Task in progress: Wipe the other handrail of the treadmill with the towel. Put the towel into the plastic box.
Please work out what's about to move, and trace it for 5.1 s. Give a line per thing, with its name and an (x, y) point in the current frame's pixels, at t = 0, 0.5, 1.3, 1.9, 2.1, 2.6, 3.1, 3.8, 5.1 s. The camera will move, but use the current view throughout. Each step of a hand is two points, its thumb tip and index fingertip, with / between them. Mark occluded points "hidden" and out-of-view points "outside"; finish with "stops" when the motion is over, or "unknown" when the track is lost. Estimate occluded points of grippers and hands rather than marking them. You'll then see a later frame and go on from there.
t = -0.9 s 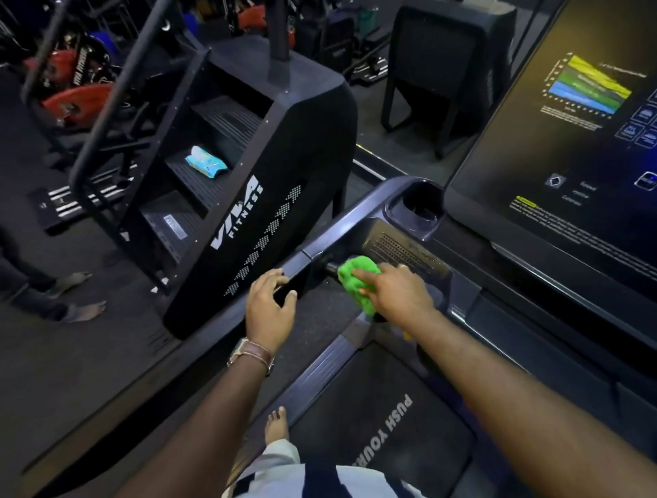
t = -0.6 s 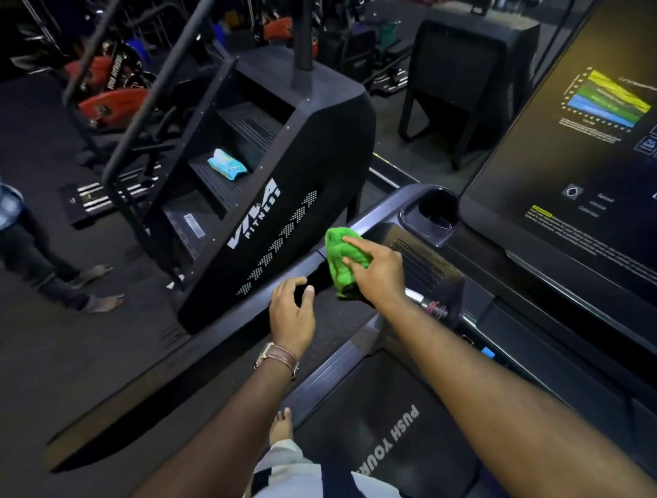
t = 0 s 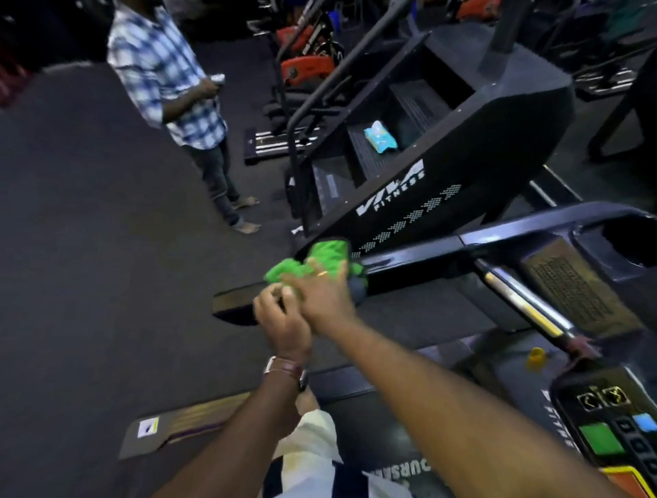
green towel with black trim: (320, 265) (208, 328) outside outside outside outside outside outside outside
left hand: (284, 288)/(285, 288) (184, 316)/(189, 309) outside outside outside outside outside outside outside
right hand: (291, 289)/(288, 280) (193, 305)/(202, 291) outside outside outside outside outside outside outside

